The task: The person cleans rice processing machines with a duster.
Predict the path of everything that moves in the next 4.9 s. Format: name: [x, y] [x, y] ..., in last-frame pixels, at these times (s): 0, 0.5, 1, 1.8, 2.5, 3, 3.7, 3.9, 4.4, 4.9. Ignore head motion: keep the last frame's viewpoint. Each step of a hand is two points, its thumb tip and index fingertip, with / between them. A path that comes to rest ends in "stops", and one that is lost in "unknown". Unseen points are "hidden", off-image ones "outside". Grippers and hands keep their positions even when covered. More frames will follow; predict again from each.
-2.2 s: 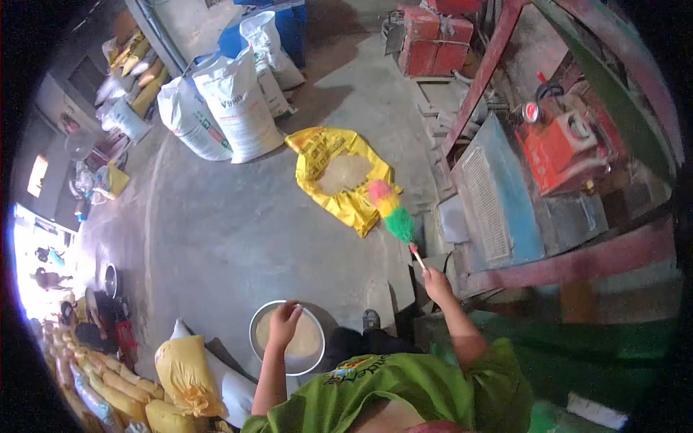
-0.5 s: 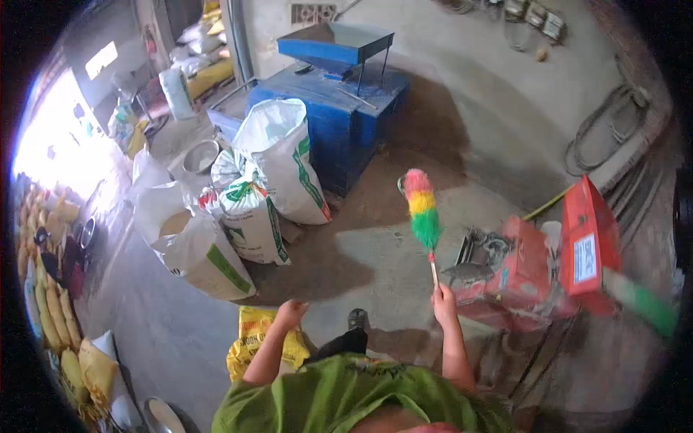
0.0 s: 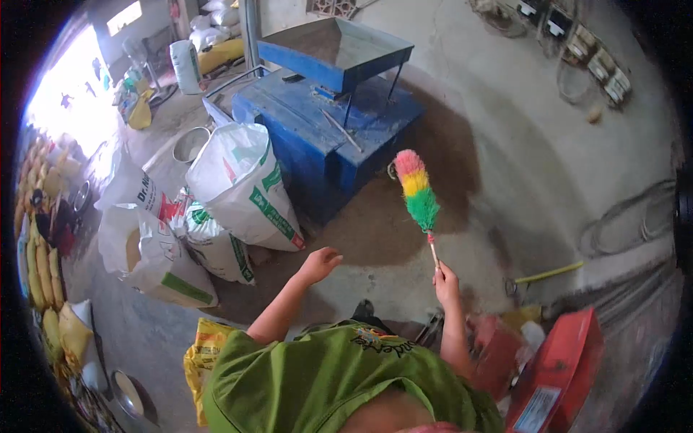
multicolored feather duster: [421, 207] [389, 147] [406, 132] [421, 89] [399, 93] [395, 93] [384, 70] [377, 58] [375, 64] [400, 74]
left hand: [341, 262]/[337, 256] [348, 171]/[344, 173] [370, 134]/[352, 124] [359, 143]/[349, 137] [359, 145]/[349, 137] [359, 141]/[350, 135] [353, 137]/[354, 141] stops
right hand: [437, 268]/[436, 260] [429, 175]/[427, 172] [448, 146]/[447, 146] [444, 107]/[443, 109] [431, 97]/[428, 97] [426, 94]/[424, 95] [406, 76]/[404, 79] [399, 72]/[398, 75] [388, 66]/[389, 70] [422, 89]/[422, 92]

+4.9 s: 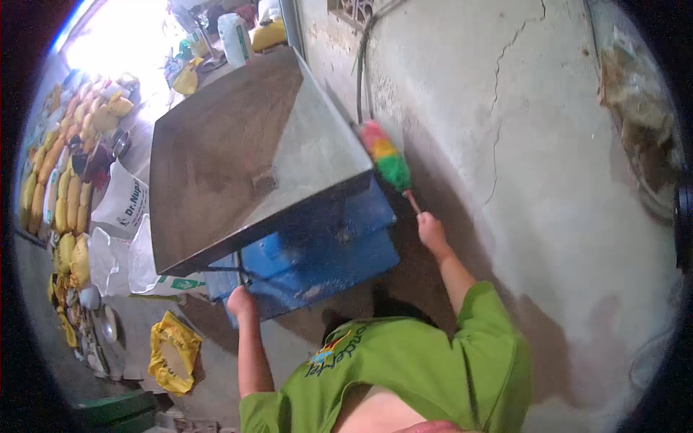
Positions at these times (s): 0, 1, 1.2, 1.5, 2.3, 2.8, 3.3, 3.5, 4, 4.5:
multicolored feather duster: [394, 172] [414, 271] [369, 303] [366, 281] [283, 322] [228, 300] [224, 326] [239, 337] [314, 337] [350, 267]
thin gray rod: [239, 267] [230, 296] [229, 308] [230, 309] [264, 378] [282, 405] [236, 382] [229, 377] [181, 349] [222, 276]
left hand: [243, 293]/[244, 296] [241, 319]/[239, 325] [240, 330]/[238, 335] [240, 331]/[241, 337] [282, 408]/[281, 409] [285, 404]/[287, 409] [241, 383]/[243, 386] [235, 378]/[239, 382] [196, 375]/[204, 382] [227, 292]/[233, 301]
right hand: [419, 215]/[420, 218] [435, 320]/[435, 316] [423, 331]/[423, 326] [408, 325]/[409, 319] [340, 344]/[341, 338] [272, 330]/[275, 325] [264, 331]/[267, 326] [281, 340]/[283, 334] [369, 348]/[369, 342] [391, 316]/[393, 308]

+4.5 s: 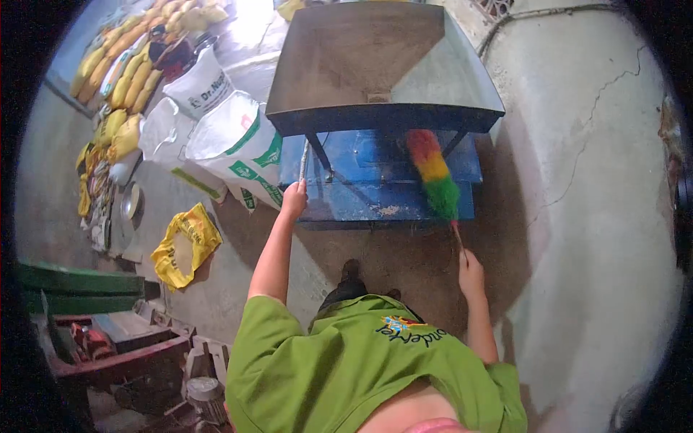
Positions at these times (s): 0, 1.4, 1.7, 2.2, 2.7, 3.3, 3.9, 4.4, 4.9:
multicolored feather duster: [442, 196] [455, 207] [462, 195] [489, 202] [453, 183] [484, 151] [474, 140] [471, 133] [480, 141]
left hand: [303, 181]/[304, 192] [315, 175]/[300, 184] [315, 173]/[299, 182] [313, 174]/[298, 184] [311, 173]/[298, 184] [320, 181]/[301, 186] [330, 196]/[301, 183] stops
right hand: [461, 255]/[462, 251] [467, 265]/[466, 274] [471, 253]/[470, 261] [473, 253]/[471, 262] [465, 241]/[465, 250] [494, 194]/[493, 203] [492, 170]/[493, 178] [493, 171]/[494, 180] [509, 183]/[507, 191]

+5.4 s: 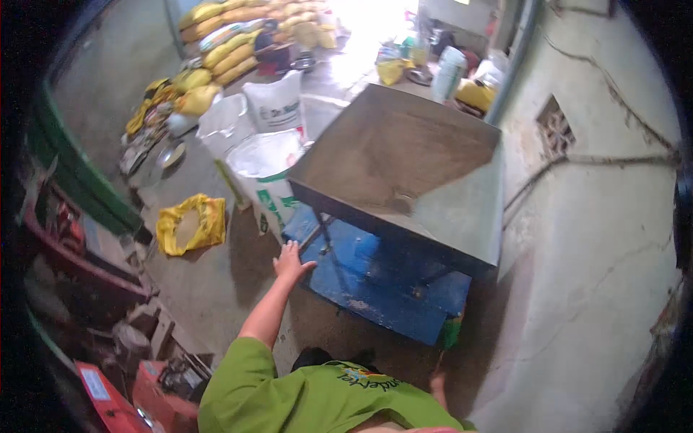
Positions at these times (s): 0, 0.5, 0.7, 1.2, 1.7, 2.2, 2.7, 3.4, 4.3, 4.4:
multicolored feather duster: [450, 331] [330, 343] [236, 347] [123, 394] [83, 369] [101, 344] [165, 395] [126, 359] [133, 359] [137, 366]
left hand: [315, 265]/[295, 241] [242, 318]/[222, 301] [200, 371]/[186, 361] unknown
right hand: [437, 365]/[438, 369] [328, 352]/[325, 353] [249, 349]/[245, 354] [146, 378]/[153, 380] [107, 363]/[110, 361] [129, 349]/[135, 349] [161, 362]/[164, 357] [144, 354]/[150, 350] [150, 351]/[158, 350] [150, 353]/[158, 351]

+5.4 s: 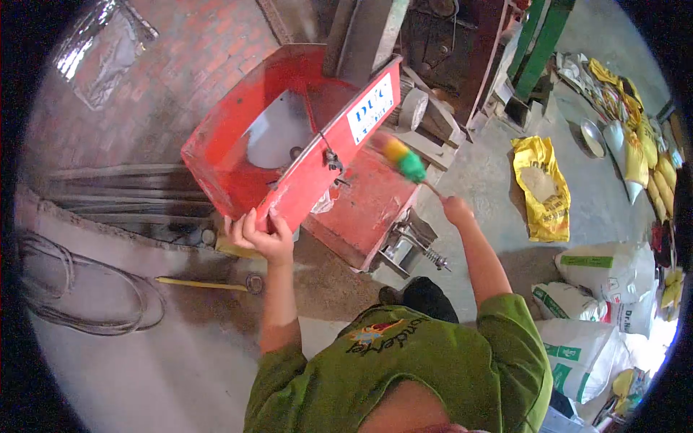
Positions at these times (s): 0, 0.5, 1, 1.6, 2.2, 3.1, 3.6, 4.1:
multicolored feather duster: [410, 167] [417, 165] [397, 140] [389, 143] [422, 183] [422, 207] [409, 197] [392, 181]
left hand: [270, 209]/[250, 210] [268, 209]/[248, 210] [286, 146]/[273, 163] [285, 146]/[278, 170] [283, 150]/[275, 175] [241, 195]/[228, 190] [257, 180]/[234, 184] [220, 204]/[200, 214]
right hand: [441, 198]/[447, 205] [440, 190]/[444, 194] [433, 163]/[436, 170] [426, 162]/[428, 169] [442, 198]/[446, 200] [437, 226]/[439, 229] [431, 215]/[432, 219] [419, 199]/[417, 202]

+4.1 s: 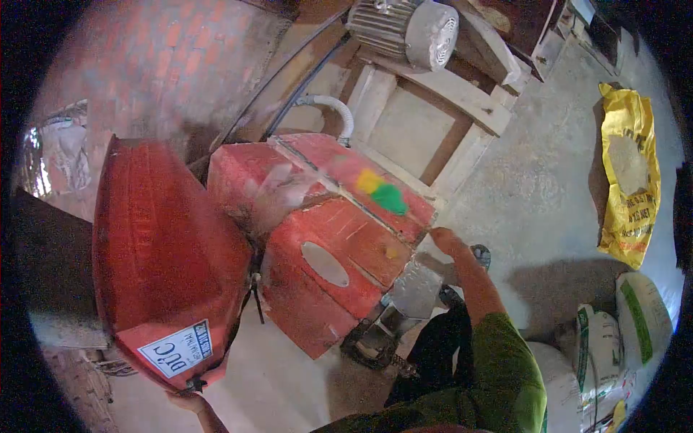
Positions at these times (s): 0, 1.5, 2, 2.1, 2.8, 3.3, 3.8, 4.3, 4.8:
multicolored feather duster: [388, 197] [389, 177] [386, 174] [349, 163] [435, 249] [418, 358] [297, 388] [305, 348] [299, 342]
left hand: [167, 388]/[164, 380] [172, 385]/[167, 378] [168, 388]/[167, 378] [169, 390]/[165, 380] [171, 381]/[176, 383] [235, 429]/[232, 423] [328, 406]/[339, 405] [332, 372]/[334, 363] [329, 367]/[328, 360]
right hand: [428, 232]/[428, 230] [405, 199]/[408, 196] [407, 198]/[411, 198] [395, 202]/[400, 200] [458, 301]/[462, 299] [441, 397]/[445, 393] [344, 424]/[348, 416] [173, 413]/[152, 410] [170, 395]/[154, 378]

